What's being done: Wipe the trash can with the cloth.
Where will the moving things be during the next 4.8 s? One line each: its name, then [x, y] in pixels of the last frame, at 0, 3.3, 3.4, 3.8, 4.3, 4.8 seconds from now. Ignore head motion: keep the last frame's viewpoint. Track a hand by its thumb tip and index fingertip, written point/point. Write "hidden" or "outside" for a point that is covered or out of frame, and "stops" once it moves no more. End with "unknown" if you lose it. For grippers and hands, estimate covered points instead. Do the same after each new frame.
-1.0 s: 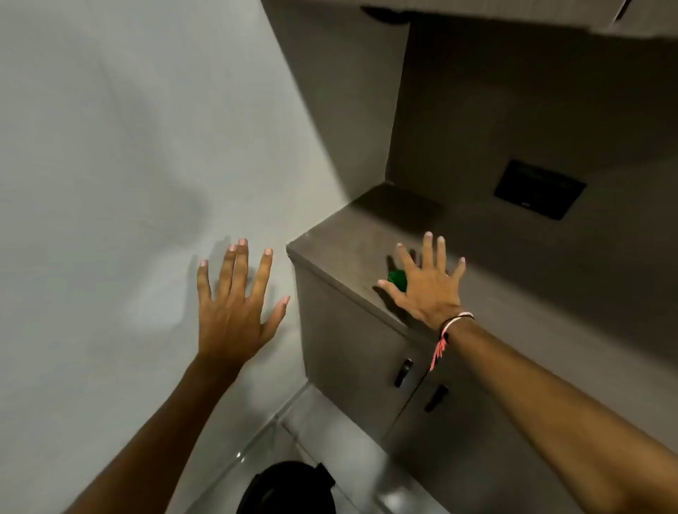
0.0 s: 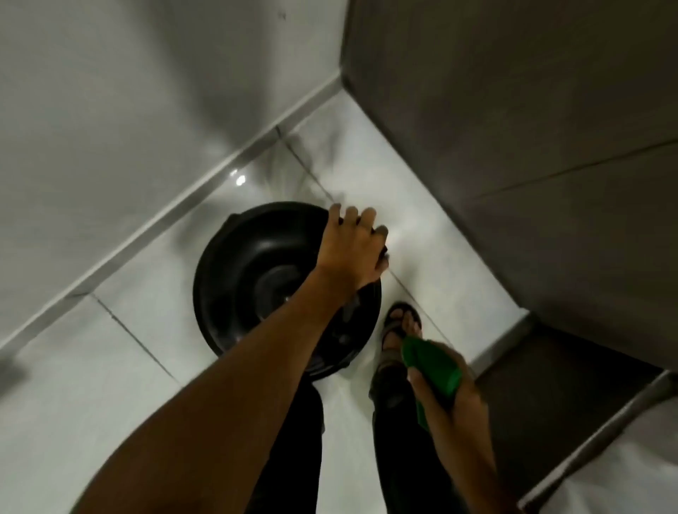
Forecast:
green cloth: [431, 371] [286, 247] [246, 232] [307, 301] [334, 303] [269, 362]
black lidded trash can: [284, 288] [219, 314] [221, 316] [215, 321] [213, 347] [220, 361]
left hand: [382, 256]/[368, 231] [115, 296]/[141, 290] [118, 298]/[145, 291] [153, 291]/[173, 297] [192, 316]/[189, 308] [151, 356]/[128, 329]
right hand: [403, 373]/[415, 340] [273, 235]/[284, 240] [238, 238]/[254, 228] [303, 279]/[299, 287] [315, 308]/[325, 293] [260, 373]/[264, 341]

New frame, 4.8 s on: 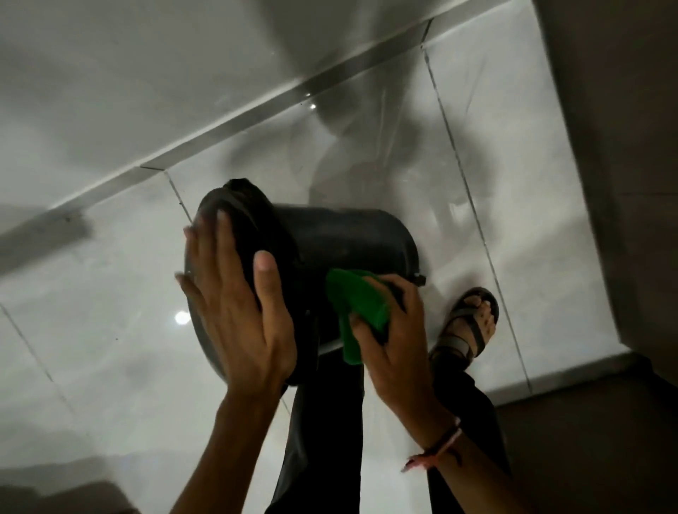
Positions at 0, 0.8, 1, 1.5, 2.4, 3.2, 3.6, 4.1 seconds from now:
green cloth: [356, 304] [351, 208] [300, 268] [372, 241] [413, 357] [540, 239] [612, 240] hidden
black lidded trash can: [302, 284] [294, 301] [295, 310] [334, 334] [358, 340] [395, 352] [422, 289] outside
left hand: [251, 257]/[221, 213] [274, 297]/[254, 245] [251, 299]/[230, 253] [296, 315]/[276, 272] [344, 312]/[335, 267] [428, 278]/[392, 246] [433, 182]/[392, 172] unknown
right hand: [350, 315]/[360, 279] [344, 214]/[363, 209] [290, 284]/[298, 250] [367, 244]/[382, 237] [394, 372]/[410, 330] [564, 235]/[539, 218] [650, 235]/[626, 210] unknown

